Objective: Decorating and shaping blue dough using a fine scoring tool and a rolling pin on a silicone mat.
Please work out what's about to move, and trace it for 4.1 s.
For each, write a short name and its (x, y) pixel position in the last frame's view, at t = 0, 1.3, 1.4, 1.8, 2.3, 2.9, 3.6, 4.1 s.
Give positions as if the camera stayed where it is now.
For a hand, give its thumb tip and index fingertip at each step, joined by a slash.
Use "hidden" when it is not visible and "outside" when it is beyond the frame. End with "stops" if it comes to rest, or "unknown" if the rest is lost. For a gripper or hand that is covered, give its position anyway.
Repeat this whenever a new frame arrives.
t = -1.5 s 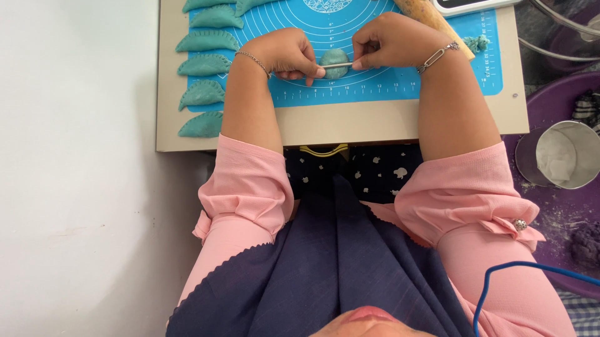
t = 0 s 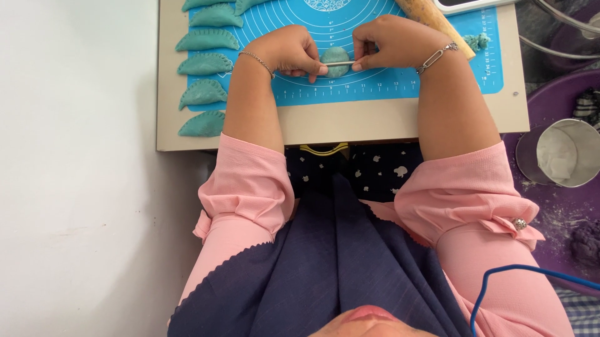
thin metal scoring rod: (338, 65) (339, 60) (338, 63) (340, 67) (339, 57) (340, 50) (340, 67) (340, 48)
left hand: (327, 73)/(311, 81) (326, 60)/(311, 82) (327, 64)/(310, 84) (327, 71)/(309, 88) (326, 52)/(309, 74) (328, 48)/(309, 69) (328, 67)/(308, 85) (328, 46)/(310, 67)
right hand: (353, 68)/(362, 63) (354, 60)/(360, 60) (354, 64)/(359, 62) (354, 71)/(361, 67) (357, 50)/(361, 60) (356, 48)/(361, 50) (354, 68)/(361, 67) (358, 44)/(361, 50)

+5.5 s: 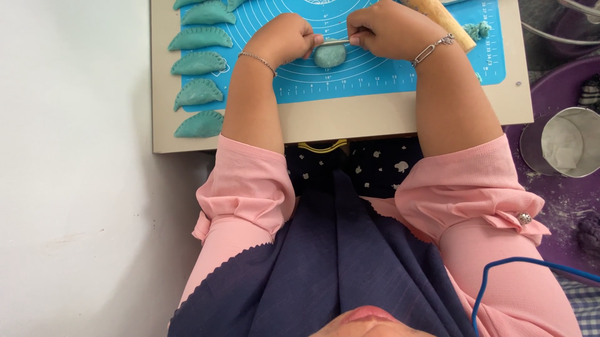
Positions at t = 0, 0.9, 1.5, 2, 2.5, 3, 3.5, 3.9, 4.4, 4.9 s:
thin metal scoring rod: (336, 42) (339, 52) stops
left hand: (322, 39)/(304, 59) (315, 55)/(305, 74) (311, 59)/(303, 62) (313, 60)/(299, 58) (314, 61)/(300, 58) (314, 62)/(300, 61) stops
right hand: (354, 36)/(357, 43) (365, 45)/(386, 53) (369, 44)/(373, 39) (369, 45)/(372, 44) (371, 48)/(375, 48) (371, 48)/(376, 50) (372, 48)/(376, 52) (372, 37)/(373, 41) (371, 41)/(373, 47) (372, 43)/(373, 49)

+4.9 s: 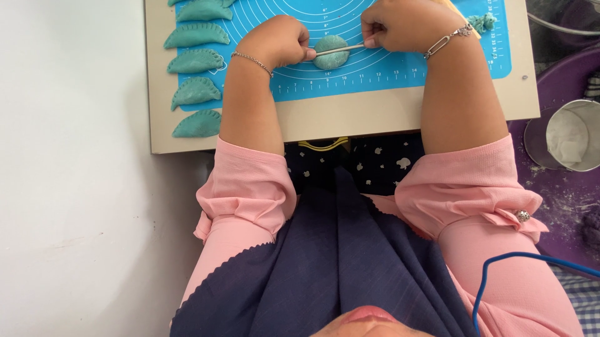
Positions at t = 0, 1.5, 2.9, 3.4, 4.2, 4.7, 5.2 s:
flattened round blue dough piece: (331, 52) (331, 52) (330, 49) (329, 50) (335, 6) (334, 12) (335, 43)
left hand: (312, 56)/(298, 59) (313, 53)/(297, 61) (340, 45)/(334, 30) (332, 40)/(335, 31) outside outside (342, 25)/(343, 24)
right hand: (372, 37)/(373, 43) (365, 51)/(372, 40) unknown

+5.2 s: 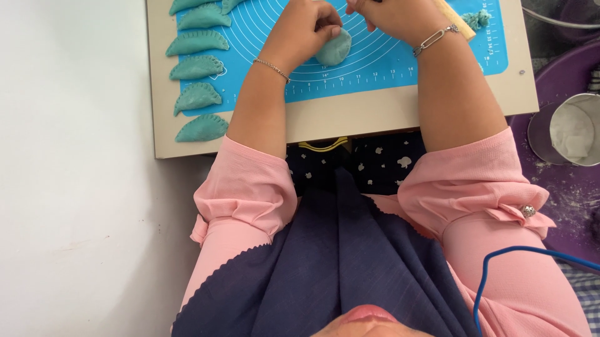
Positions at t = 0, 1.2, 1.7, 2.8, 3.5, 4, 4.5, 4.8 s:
left hand: (339, 29)/(340, 28) (300, 54)/(298, 50) (300, 51)/(300, 48) (301, 48)/(300, 46) (301, 47)/(299, 46) (300, 45)/(299, 44) (303, 47)/(305, 46) (302, 46)/(305, 46)
right hand: (352, 1)/(354, 15) (360, 38)/(363, 34) (367, 34)/(365, 32) (369, 30)/(366, 33) (367, 27)/(364, 30) (363, 34)/(365, 31) stops

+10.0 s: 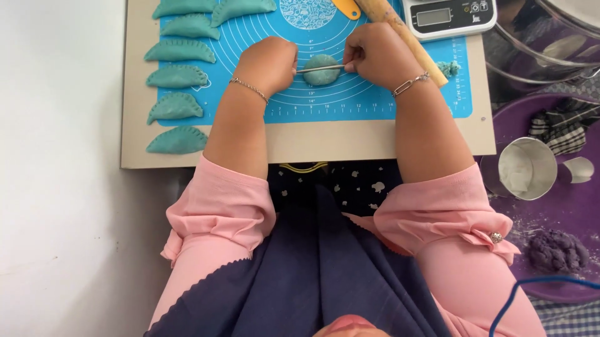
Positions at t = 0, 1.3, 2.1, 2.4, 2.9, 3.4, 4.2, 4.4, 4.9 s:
thin metal scoring rod: (321, 68) (322, 67) (323, 61) (326, 61) (325, 60) (326, 56) (324, 54) stops
left hand: (284, 69)/(289, 70) (285, 65)/(291, 68) (284, 64)/(292, 66) (296, 67)/(293, 67) (298, 61)/(294, 64) (295, 57)/(290, 64) (292, 55)/(290, 58) (291, 53)/(289, 56) (297, 51)/(294, 54)
right hand: (351, 63)/(349, 66) (353, 59)/(350, 65) (352, 53)/(348, 57) (352, 69)/(349, 54) (350, 60)/(350, 58) (347, 44)/(343, 47) (346, 41)/(343, 45) (344, 41)/(342, 43) (347, 47)/(346, 46)

